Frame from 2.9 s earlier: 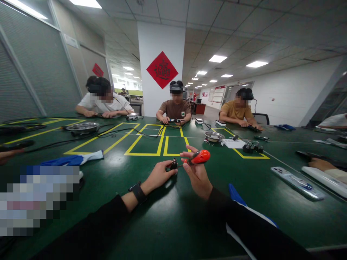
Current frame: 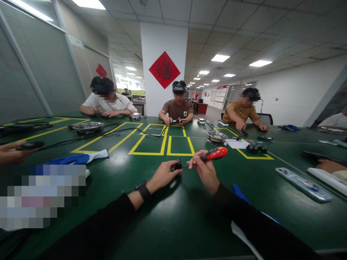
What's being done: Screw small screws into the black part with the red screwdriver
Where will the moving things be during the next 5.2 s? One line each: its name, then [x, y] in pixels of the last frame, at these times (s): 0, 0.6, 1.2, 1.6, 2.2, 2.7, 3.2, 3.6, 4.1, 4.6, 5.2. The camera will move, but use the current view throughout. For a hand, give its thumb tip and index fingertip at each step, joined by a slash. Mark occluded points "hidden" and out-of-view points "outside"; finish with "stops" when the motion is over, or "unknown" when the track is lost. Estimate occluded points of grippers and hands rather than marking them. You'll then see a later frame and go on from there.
small black plastic part: [177, 166] [176, 165] [177, 165] [176, 165] [176, 165] [176, 164] [178, 165] [179, 166] [146, 145] [129, 146] [132, 145]
left hand: [182, 170]/[183, 168] [182, 170]/[182, 168] [181, 169]/[182, 168] [181, 169]/[181, 168] [181, 169]/[181, 167] [180, 168]/[181, 166] [182, 172]/[179, 164] [184, 173]/[181, 168] [149, 148]/[147, 148] [128, 147]/[131, 144] [129, 145]/[136, 142]
right hand: [197, 157]/[198, 155] [196, 159]/[198, 156] [193, 161]/[195, 157] [192, 161]/[193, 161] [191, 162]/[191, 162] [199, 155]/[196, 153] [209, 156]/[204, 158] [209, 156]/[205, 158] [208, 156]/[204, 158] stops

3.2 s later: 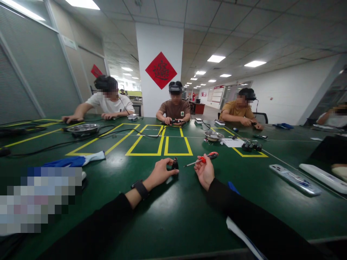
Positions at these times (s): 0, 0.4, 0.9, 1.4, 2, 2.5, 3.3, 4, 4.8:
small black plastic part: [175, 165] [176, 166] [143, 146] [126, 148] [129, 146] [128, 144] [178, 170] [181, 176] [181, 176]
left hand: [178, 171]/[176, 164] [180, 172]/[178, 167] [146, 149]/[144, 149] [124, 148]/[128, 146] [125, 146]/[132, 143] [126, 144]/[131, 140] [183, 173]/[181, 168] [143, 152]/[143, 147] [144, 148]/[136, 141]

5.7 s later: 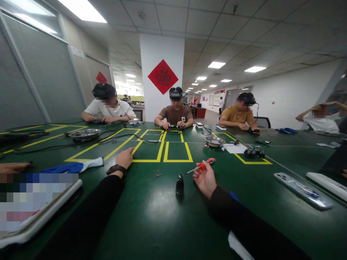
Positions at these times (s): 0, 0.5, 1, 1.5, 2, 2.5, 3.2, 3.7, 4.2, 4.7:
red and black screwdriver: [202, 165] [207, 165] [191, 168] [187, 168] [185, 168] [189, 165] [186, 174] [183, 175] stops
small metal screw: hidden hidden hidden hidden [157, 174] hidden hidden hidden [180, 170] [179, 170]
left hand: [132, 153]/[134, 149] [143, 156]/[142, 161] [161, 173]/[160, 170] [161, 173]/[160, 168] [159, 168]/[160, 170] [164, 171]/[165, 167] [166, 164]/[168, 169] [178, 169]/[179, 175] [180, 171]/[181, 176] [178, 169]/[180, 173]
right hand: [203, 162]/[199, 165] [200, 161]/[200, 160] [191, 166]/[192, 164] [191, 164]/[190, 164] [190, 165]/[189, 164] [195, 163]/[194, 162] [190, 180]/[181, 178] [187, 174]/[179, 174] [183, 172]/[181, 171] [184, 172]/[182, 172]

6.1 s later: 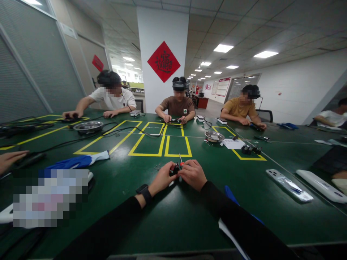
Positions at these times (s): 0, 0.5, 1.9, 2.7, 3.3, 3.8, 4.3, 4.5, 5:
red and black screwdriver: [182, 166] [182, 165] [196, 160] [199, 166] [200, 164] [198, 159] [199, 156] [201, 159] [201, 157]
left hand: [178, 174]/[176, 171] [178, 175]/[177, 171] [179, 177]/[181, 162] [180, 176]/[181, 168] stops
right hand: [180, 174]/[178, 175] [180, 173]/[179, 176] [191, 163]/[190, 161] [193, 169]/[191, 165] [194, 168]/[191, 165] [190, 164]/[190, 160] [194, 160]/[193, 156] [192, 160]/[196, 157] [197, 160]/[196, 154]

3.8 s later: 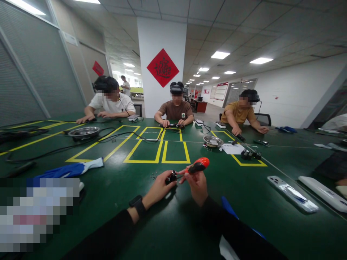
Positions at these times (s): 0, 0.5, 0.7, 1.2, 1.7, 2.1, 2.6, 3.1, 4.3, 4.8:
red and black screwdriver: [195, 168] [196, 164] [199, 168] [198, 165] [196, 171] [196, 171] [195, 171] [198, 168] [198, 173] [200, 172]
right hand: [187, 173]/[187, 169] [191, 168]/[191, 164] [189, 169]/[193, 165] [195, 169]/[193, 162] [191, 175]/[190, 167] [190, 175]/[189, 168] [189, 176]/[189, 169] [195, 172]/[194, 163] [192, 173]/[191, 171] [194, 172]/[195, 168]

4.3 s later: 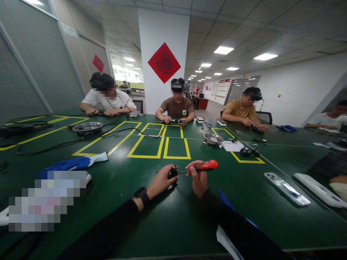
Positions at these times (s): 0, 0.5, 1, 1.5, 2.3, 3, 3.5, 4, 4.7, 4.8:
red and black screwdriver: [199, 168] [200, 167] [200, 167] [199, 171] [199, 172] [201, 172] [202, 172] [203, 167] [193, 169] [192, 171]

